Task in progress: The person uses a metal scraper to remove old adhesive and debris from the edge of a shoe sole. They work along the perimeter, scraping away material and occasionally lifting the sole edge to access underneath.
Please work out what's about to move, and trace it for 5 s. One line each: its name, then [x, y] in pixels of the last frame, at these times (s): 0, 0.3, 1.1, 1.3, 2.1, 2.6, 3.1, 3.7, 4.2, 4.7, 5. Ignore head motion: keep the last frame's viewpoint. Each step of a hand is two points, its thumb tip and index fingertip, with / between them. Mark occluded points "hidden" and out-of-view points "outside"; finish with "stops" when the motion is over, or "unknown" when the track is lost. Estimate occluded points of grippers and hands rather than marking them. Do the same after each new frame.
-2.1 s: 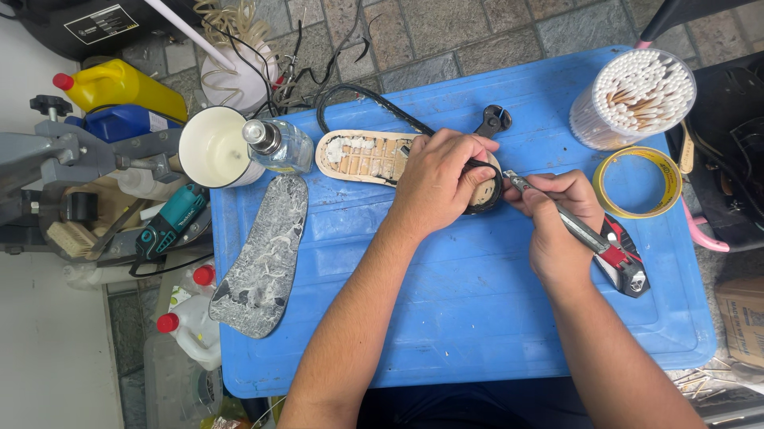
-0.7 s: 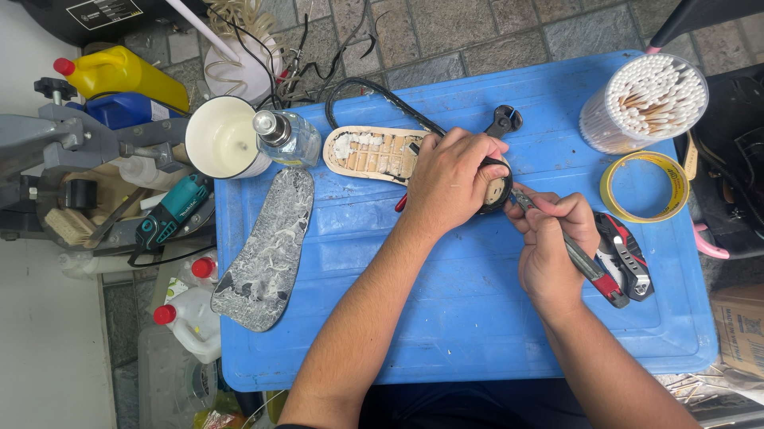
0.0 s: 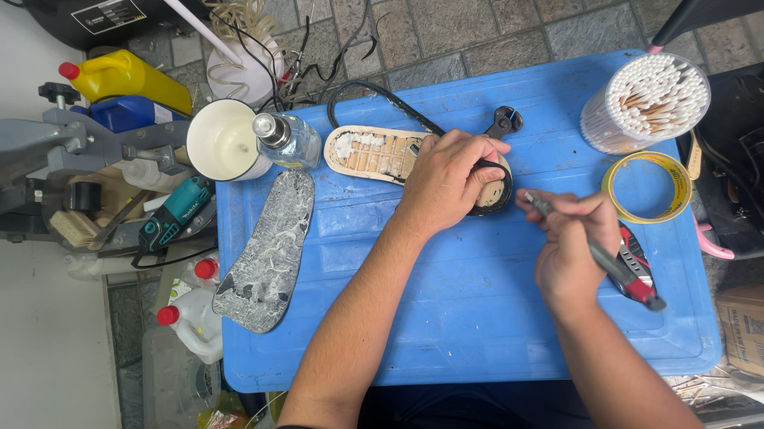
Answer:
grey and red utility knife: [594, 250] [581, 224] [573, 249] [573, 253] [595, 245] [578, 228] [576, 247] [581, 252] [597, 236] [555, 240] [551, 244]
left hand: [501, 170]/[496, 157] [502, 174]/[491, 165] [502, 171]/[498, 158] [503, 172]/[497, 158] [503, 172]/[492, 163] [503, 171]/[501, 151] [506, 170]/[500, 151] [504, 168]/[500, 149] [512, 175]/[486, 178] [513, 176]/[490, 172] [509, 182]/[495, 174]
right hand: [555, 209]/[562, 208] [539, 193]/[547, 190] [538, 210]/[542, 213] [536, 213]/[542, 215] [559, 206]/[567, 202] [537, 195]/[542, 193] [539, 208]/[544, 209] [534, 220]/[534, 229] [547, 200]/[551, 192] [556, 210]/[553, 185] [531, 203]/[521, 213]

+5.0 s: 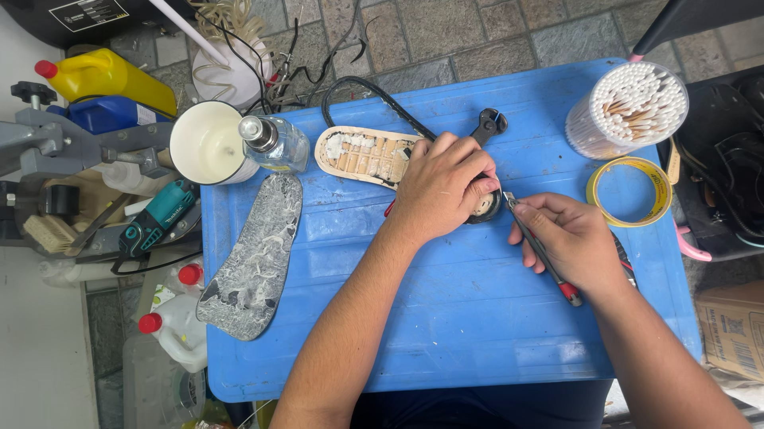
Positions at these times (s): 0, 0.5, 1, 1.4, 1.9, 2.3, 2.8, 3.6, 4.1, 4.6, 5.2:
grey and red utility knife: [540, 248] [544, 248] [538, 255] [537, 259] [537, 260] [538, 261] [553, 255] [548, 244] [535, 264] [548, 249] [542, 253]
right hand: [520, 207]/[510, 217] [516, 207]/[502, 212] [509, 216]/[497, 209] [509, 222]/[497, 216] [509, 225]/[493, 228] [509, 227]/[493, 225] [531, 216]/[514, 213] [511, 215]/[497, 212] [506, 230]/[493, 226] [520, 214]/[506, 212] [508, 222]/[494, 215]

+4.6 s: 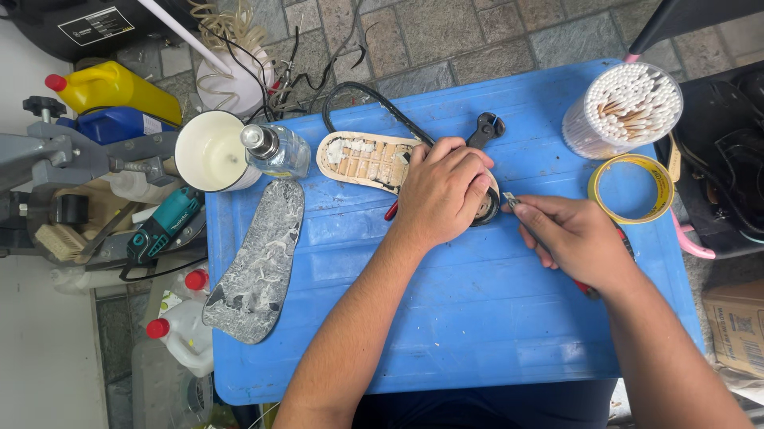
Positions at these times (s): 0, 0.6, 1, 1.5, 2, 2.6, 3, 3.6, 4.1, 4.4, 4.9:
beige shoe sole: [400, 167] [398, 168] [399, 169] [399, 172] [406, 172] [408, 171] [410, 173] [423, 176] [413, 245] [389, 249] [391, 242]
grey and red utility knife: [550, 247] [544, 251] [540, 261] [538, 264] [546, 277] [527, 234] [530, 232] [542, 231] [537, 236] [514, 233] [532, 253]
long black rubber edge strip: [415, 129] [412, 127] [414, 128] [413, 132] [418, 137] [419, 142] [424, 147] [414, 157] [412, 181] [379, 184] [382, 172]
left hand: [488, 177]/[483, 173] [493, 178]/[482, 174] [493, 178]/[482, 174] [491, 182]/[482, 177] [489, 227]/[492, 201] [488, 232]/[464, 221] [483, 250]/[456, 234] [493, 240]/[521, 202] [512, 262]/[504, 220] [470, 230]/[461, 204] [463, 231]/[458, 211]
right hand: [520, 212]/[507, 211] [508, 220]/[495, 214] [506, 231]/[492, 224] [506, 235]/[492, 226] [517, 254]/[504, 256] [493, 199]/[496, 211] [499, 194]/[499, 205] [523, 196]/[517, 194] [516, 203]/[505, 204] [496, 194]/[473, 201] [502, 222]/[491, 213]

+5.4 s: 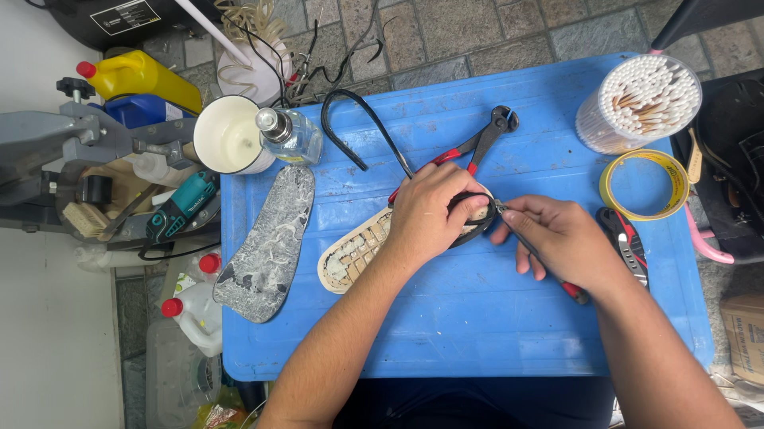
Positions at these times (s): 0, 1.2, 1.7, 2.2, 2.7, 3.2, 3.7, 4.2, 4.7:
grey and red utility knife: [540, 253] [541, 265] [547, 258] [546, 253] [540, 268] [551, 272] [559, 252] [547, 277] [537, 231]
long black rubber edge strip: [401, 158] [407, 156] [408, 157] [411, 156] [409, 158] [411, 156] [423, 158] [410, 154] [418, 164]
left hand: [489, 201]/[479, 196] [489, 200]/[475, 195] [488, 201]/[472, 195] [488, 200]/[477, 197] [484, 196]/[477, 195] [484, 197]/[475, 197] [493, 213]/[480, 207] [477, 198]/[469, 198] [492, 228]/[478, 221]
right hand: [508, 217]/[497, 223] [510, 229]/[495, 224] [525, 217]/[508, 221] [511, 217]/[497, 213] [506, 229]/[491, 223] [526, 235]/[508, 234] [516, 226]/[505, 227] [517, 241]/[500, 247] [498, 199]/[501, 215]

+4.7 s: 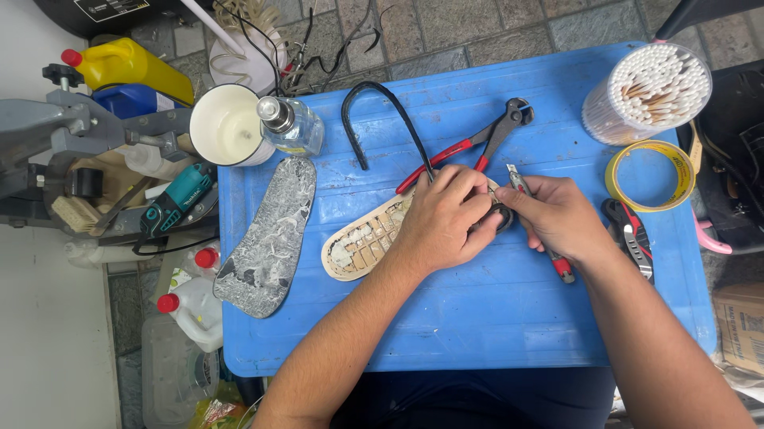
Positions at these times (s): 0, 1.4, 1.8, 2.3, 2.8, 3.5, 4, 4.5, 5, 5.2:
beige shoe sole: [409, 226] [488, 214] [495, 213] [561, 241] [386, 269] [366, 273] [400, 284] [405, 285] stops
grey and red utility knife: [541, 224] [592, 210] [605, 210] [668, 303] [468, 222] [476, 179] [477, 155] [520, 210] [512, 199] [518, 201]
long black rubber edge strip: [424, 155] [344, 196] [321, 210] [202, 241] [175, 288] stops
red-handled end-cutting pliers: [501, 127] [501, 127] [501, 127] [501, 127] [501, 127] [469, 136] [473, 114] stops
left hand: [497, 221]/[483, 214] [346, 216]/[361, 207] [300, 225]/[309, 189] [178, 258]/[179, 226] [206, 293]/[200, 275] [365, 209]/[364, 196] [413, 221]/[420, 200] [444, 228]/[443, 201] [449, 227]/[451, 200] [453, 227]/[451, 201]
right hand: [502, 191]/[504, 208] [586, 165]/[581, 173] [592, 171]/[587, 169] [638, 205]/[629, 203] [438, 201]/[432, 199] [448, 199]/[446, 184] [458, 164]/[469, 133] [478, 220]/[469, 200] [479, 219]/[462, 199] [479, 217]/[468, 197]

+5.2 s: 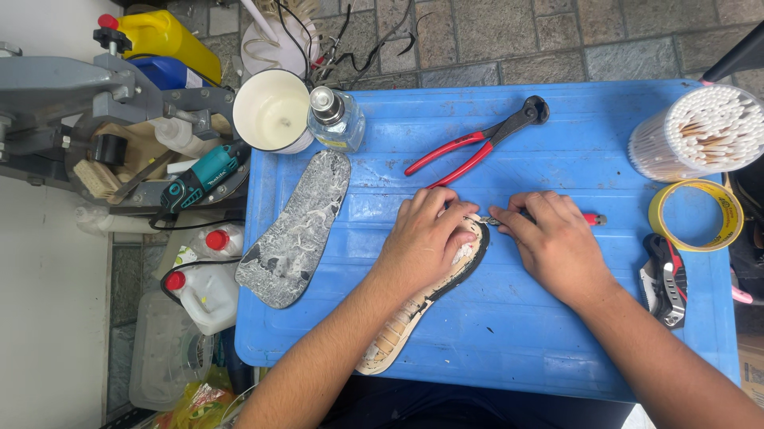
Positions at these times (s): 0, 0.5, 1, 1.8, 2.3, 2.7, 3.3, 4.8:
beige shoe sole: [421, 292] [431, 280] [437, 277] stops
grey and red utility knife: [543, 219] [564, 214] [567, 214] [565, 220] [567, 224] [569, 229] [565, 214] [577, 218]
left hand: [473, 238]/[474, 212] [480, 215]/[487, 201] [482, 216]/[495, 202] [485, 198]/[489, 198] [476, 201]/[479, 202] [477, 200]/[479, 201] [489, 198]/[488, 192] [501, 217]/[493, 210]
right hand: [501, 231]/[492, 210] [521, 218]/[523, 194] [521, 221]/[518, 200] [518, 222]/[516, 202] [520, 225]/[520, 207] [521, 229]/[521, 211] [519, 216]/[518, 196] [528, 218]/[529, 200]

